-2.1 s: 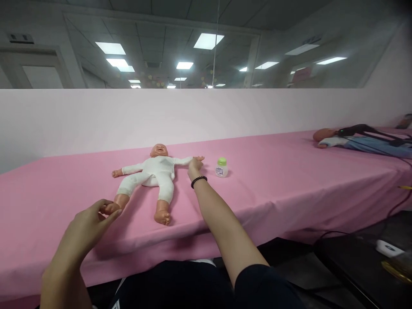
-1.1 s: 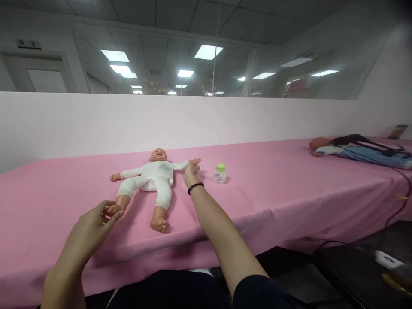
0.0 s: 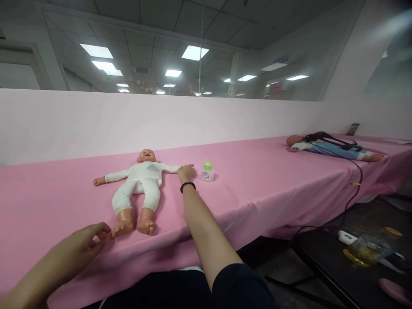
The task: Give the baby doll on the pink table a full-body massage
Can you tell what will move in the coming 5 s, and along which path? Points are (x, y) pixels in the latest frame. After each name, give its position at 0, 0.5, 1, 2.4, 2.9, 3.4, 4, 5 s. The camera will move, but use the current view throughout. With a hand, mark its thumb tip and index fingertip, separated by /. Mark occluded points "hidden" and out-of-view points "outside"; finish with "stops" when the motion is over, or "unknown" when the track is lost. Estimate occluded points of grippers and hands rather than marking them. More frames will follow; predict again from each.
right hand: (176, 161)/(181, 159) (123, 212)/(136, 185) (145, 228)/(155, 207) (150, 186)/(140, 180) (176, 211)/(165, 209) (148, 184)/(140, 186) (152, 196)/(147, 187) (154, 202)/(144, 196)

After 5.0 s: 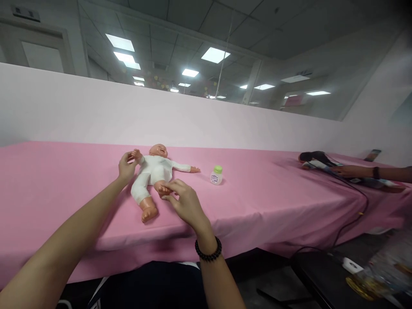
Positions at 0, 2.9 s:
left hand: (139, 159)/(136, 154) (119, 166)/(107, 166)
right hand: (167, 194)/(158, 187) (174, 216)/(175, 208)

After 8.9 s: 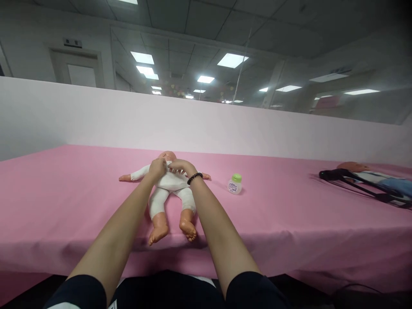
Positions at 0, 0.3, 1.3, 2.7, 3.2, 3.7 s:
left hand: (164, 164)/(167, 163) (166, 166)/(167, 167) (168, 171)/(168, 174) unknown

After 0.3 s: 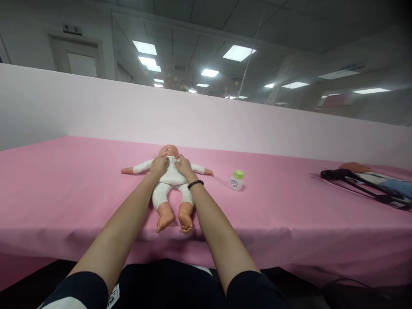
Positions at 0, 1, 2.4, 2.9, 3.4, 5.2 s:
right hand: (176, 163)/(175, 160) (174, 166)/(174, 168) (177, 175)/(173, 175) (176, 172)/(176, 171) (177, 175)/(175, 174) (177, 175)/(176, 175)

